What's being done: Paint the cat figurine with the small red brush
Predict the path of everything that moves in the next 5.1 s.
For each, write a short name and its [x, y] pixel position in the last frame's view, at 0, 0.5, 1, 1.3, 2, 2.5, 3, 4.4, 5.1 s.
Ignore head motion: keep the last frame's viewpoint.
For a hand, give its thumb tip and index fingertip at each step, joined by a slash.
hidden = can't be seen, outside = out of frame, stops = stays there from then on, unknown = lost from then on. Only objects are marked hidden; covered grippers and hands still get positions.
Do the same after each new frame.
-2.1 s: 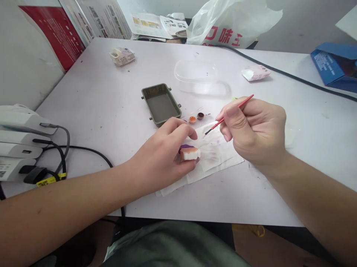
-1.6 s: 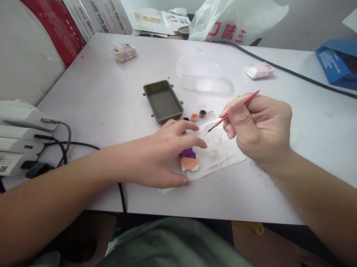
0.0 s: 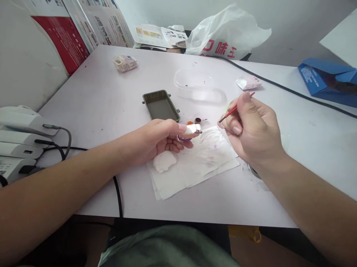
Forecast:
purple and orange cat figurine: [190, 133] [189, 135] [195, 149] [194, 146] [195, 148] [194, 149] [193, 151] [190, 153] [190, 154]
small red paintbrush: [237, 107] [233, 111] [234, 116] [232, 110] [210, 107] [217, 102] [209, 94] [166, 97] [165, 101]
left hand: [188, 128]/[197, 139] [192, 129]/[200, 142] [197, 163]/[201, 140] [197, 160]/[197, 138] [198, 161]/[195, 150] [197, 161]/[194, 150] [197, 164]/[189, 156] [194, 167]/[188, 159] [191, 166]/[184, 160]
right hand: [245, 89]/[232, 112] [239, 97]/[226, 117] [241, 99]/[224, 122] [235, 96]/[223, 118] [204, 105]/[207, 116] [214, 95]/[217, 116] [199, 92]/[200, 99] [158, 111]/[162, 113] [155, 108]/[159, 109]

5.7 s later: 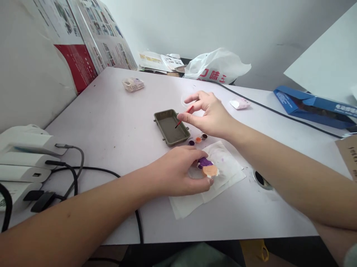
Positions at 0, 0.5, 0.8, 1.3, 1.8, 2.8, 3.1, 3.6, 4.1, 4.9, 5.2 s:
purple and orange cat figurine: [208, 168] [207, 162] [206, 162] [206, 161] [205, 162] [209, 164] [219, 159] [208, 153] [205, 149] [202, 149] [210, 152]
small red paintbrush: [186, 115] [247, 129] [236, 161] [235, 164] [238, 150] [237, 132] [220, 125] [216, 126] [215, 127] [237, 120] [244, 131]
left hand: [210, 181]/[205, 175] [213, 172]/[206, 171] [214, 171]/[209, 162] [210, 170]/[207, 156] [208, 172]/[206, 156] [217, 175]/[212, 165] [217, 161]/[215, 164] [208, 152]/[207, 162] [209, 145]/[206, 159] [205, 144]/[205, 156] [209, 151]/[210, 160]
right hand: [175, 119]/[181, 120] [236, 130]/[236, 129] [227, 159]/[224, 159] [237, 164]/[230, 164] [234, 151]/[232, 156] [229, 134]/[227, 138] [212, 125]/[215, 133] [209, 127]/[211, 134] [207, 129]/[210, 135] [234, 114]/[227, 123] [239, 127]/[231, 137]

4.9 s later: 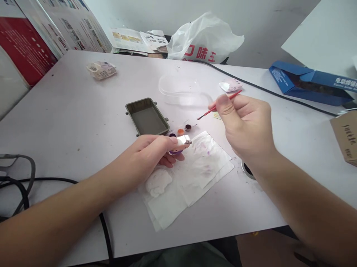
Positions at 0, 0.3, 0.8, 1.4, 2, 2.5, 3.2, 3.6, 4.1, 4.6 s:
purple and orange cat figurine: [181, 144] [189, 147] [187, 143] [186, 140] [184, 140] [182, 140] [179, 136] stops
small red paintbrush: [220, 105] [224, 120] [219, 124] [214, 127] [216, 129] [214, 131] [206, 132] [211, 132] stops
left hand: [182, 138]/[186, 151] [187, 146]/[190, 157] [194, 147]/[193, 153] [186, 142]/[189, 153] [188, 140]/[190, 150] [189, 148]/[192, 148] [184, 140]/[189, 150] [185, 139]/[189, 150] [187, 144]/[187, 155] [184, 142]/[187, 153]
right hand: [216, 98]/[209, 110] [217, 115]/[209, 128] [207, 124]/[205, 133] [201, 129]/[201, 135] [204, 129]/[203, 137] [198, 132]/[198, 137] [194, 135]/[192, 133] [197, 135]/[197, 134] [195, 131]/[194, 133] [196, 134]/[196, 135]

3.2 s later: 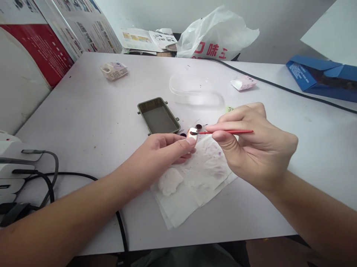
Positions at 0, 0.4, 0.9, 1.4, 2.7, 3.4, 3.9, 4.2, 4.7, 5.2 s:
purple and orange cat figurine: [191, 136] [191, 136] [193, 137] [192, 137] [194, 138] [194, 139] [192, 149] stops
small red paintbrush: [223, 132] [229, 133] [227, 132] [228, 132] [226, 138] [238, 141] [233, 136] [230, 138] stops
left hand: [198, 140]/[201, 150] [199, 139]/[201, 150] [201, 144]/[200, 155] [197, 141]/[200, 153] [200, 144]/[196, 158] [201, 148]/[202, 152] [197, 164]/[202, 148] [196, 163]/[203, 149] [201, 160]/[204, 147] [201, 162]/[206, 147]
right hand: [209, 135]/[208, 133] [212, 135]/[214, 134] [210, 131]/[210, 134] [211, 134]/[212, 135] [207, 139]/[209, 140] [216, 139]/[212, 139] [215, 137]/[215, 145] [213, 138]/[217, 146] [214, 138]/[218, 147] [210, 140]/[216, 147]

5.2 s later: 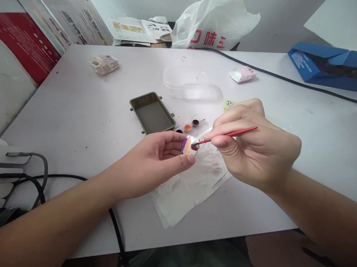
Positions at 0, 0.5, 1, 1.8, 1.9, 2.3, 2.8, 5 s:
purple and orange cat figurine: [189, 145] [190, 146] [189, 146] [189, 148] [189, 147] [190, 148] [188, 146] [176, 141]
left hand: [196, 161]/[202, 145] [200, 163]/[203, 146] [200, 160]/[203, 147] [202, 161]/[204, 148] [201, 162]/[204, 147] [201, 162]/[204, 147] [196, 161]/[196, 147] [169, 127]/[193, 154]
right hand: [205, 138]/[211, 146] [205, 138]/[210, 147] [208, 140]/[214, 146] [210, 140]/[216, 147] [211, 141]/[217, 148] [213, 140]/[215, 147] [214, 136]/[214, 145] unknown

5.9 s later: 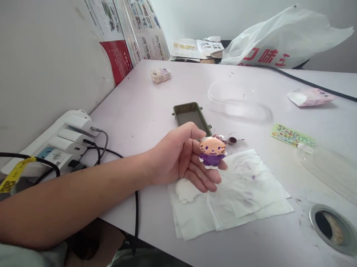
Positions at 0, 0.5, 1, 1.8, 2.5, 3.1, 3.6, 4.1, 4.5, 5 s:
purple and orange cat figurine: [213, 152] [213, 154] [215, 155] [214, 156] [226, 161] [218, 160] stops
small red paintbrush: hidden hidden hidden [258, 133] [252, 132] [266, 129] [258, 154] [249, 155] [248, 153] [250, 150]
left hand: [207, 137]/[227, 171] [209, 138]/[228, 171] [217, 142]/[231, 174] [216, 149]/[221, 167] [236, 167]/[228, 169] [225, 175]/[224, 150] [222, 177]/[222, 152] [220, 176]/[225, 152] [218, 176]/[224, 153] [220, 178]/[225, 155]

